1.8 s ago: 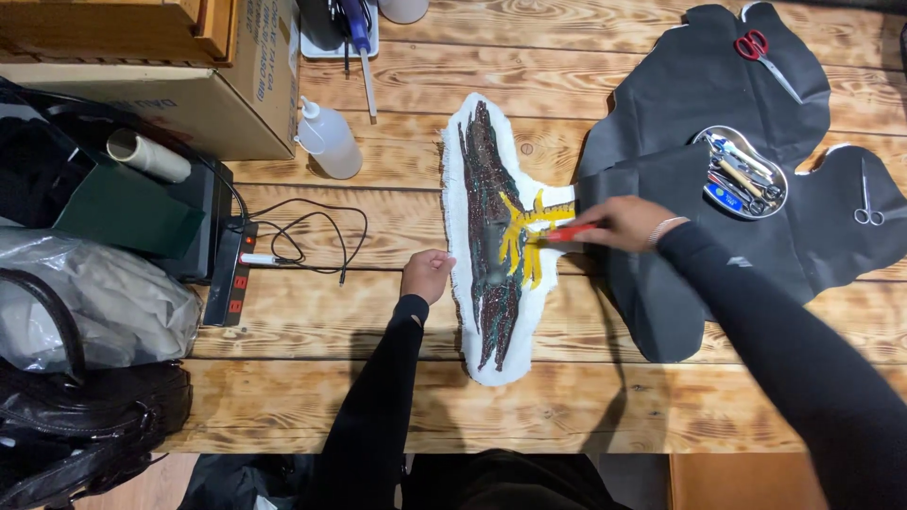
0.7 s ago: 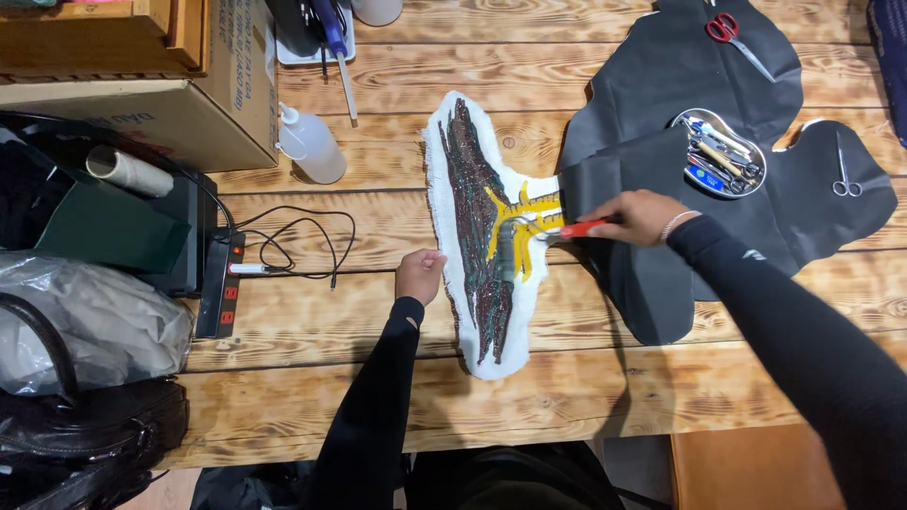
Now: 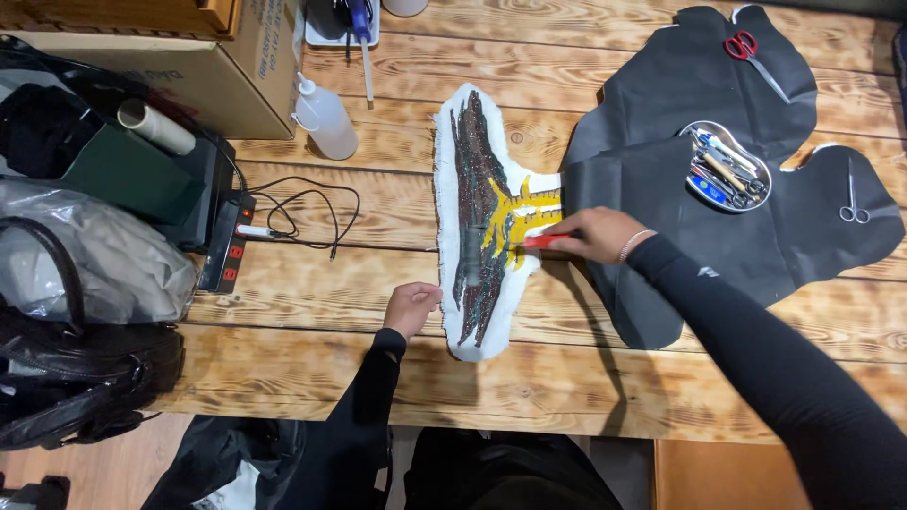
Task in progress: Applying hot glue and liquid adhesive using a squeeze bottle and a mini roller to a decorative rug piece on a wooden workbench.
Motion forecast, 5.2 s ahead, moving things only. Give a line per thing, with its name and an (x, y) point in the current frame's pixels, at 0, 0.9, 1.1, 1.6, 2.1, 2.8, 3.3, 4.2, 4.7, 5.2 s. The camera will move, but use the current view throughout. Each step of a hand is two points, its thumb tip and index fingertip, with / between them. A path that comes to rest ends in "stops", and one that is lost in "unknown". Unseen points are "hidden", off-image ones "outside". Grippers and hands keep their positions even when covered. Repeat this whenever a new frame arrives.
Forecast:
mini roller with red handle: (527, 244) (550, 248) (518, 262) (538, 266) (516, 282) (516, 304) (537, 306) (540, 297) (519, 296) (495, 264)
right hand: (551, 245)/(543, 233) (583, 251)/(570, 243) (548, 263)/(537, 250) (566, 265)/(553, 255) (545, 284)/(527, 273) (546, 310)/(531, 295) (569, 314)/(558, 297) (567, 312)/(561, 292) (530, 333)/(527, 325) (502, 293)/(509, 264)

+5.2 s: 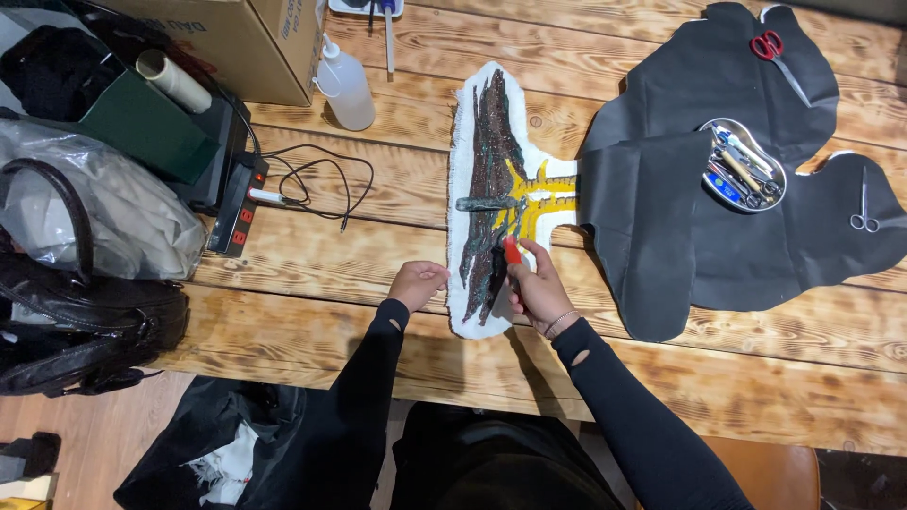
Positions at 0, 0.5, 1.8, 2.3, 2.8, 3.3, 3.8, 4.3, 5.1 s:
mini roller with red handle: (509, 244) (521, 207) (511, 229) (509, 220) (507, 203) (510, 171) (510, 164) (509, 170) (518, 113)
left hand: (448, 275)/(449, 275) (450, 275)/(449, 278) (458, 170)/(450, 173) (458, 172)/(448, 175) (459, 175)/(450, 177) stops
right hand: (513, 272)/(522, 245) (515, 237)/(523, 217) (505, 257)/(515, 236) (502, 245)/(511, 223) (499, 229)/(509, 210) (503, 198)/(512, 180) (503, 192)/(513, 171) (500, 197)/(510, 177) (506, 135)/(519, 125)

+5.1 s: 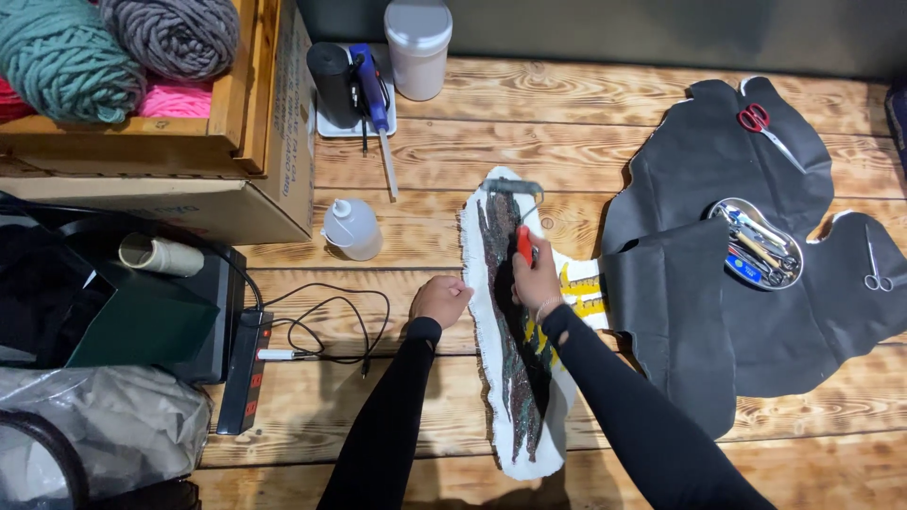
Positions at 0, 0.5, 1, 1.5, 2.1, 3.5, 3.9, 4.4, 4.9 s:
mini roller with red handle: (523, 229) (520, 219) (524, 218) (552, 288) (560, 307) (566, 270) (588, 332) (596, 356) (584, 362)
right hand: (515, 255)/(525, 239) (512, 244)/(521, 229) (517, 244)/(527, 229) (546, 319)/(553, 296) (557, 346)/(563, 318) (567, 298)/(575, 272) (604, 359)/(597, 336) (613, 388)/(608, 362) (593, 390)/(590, 364)

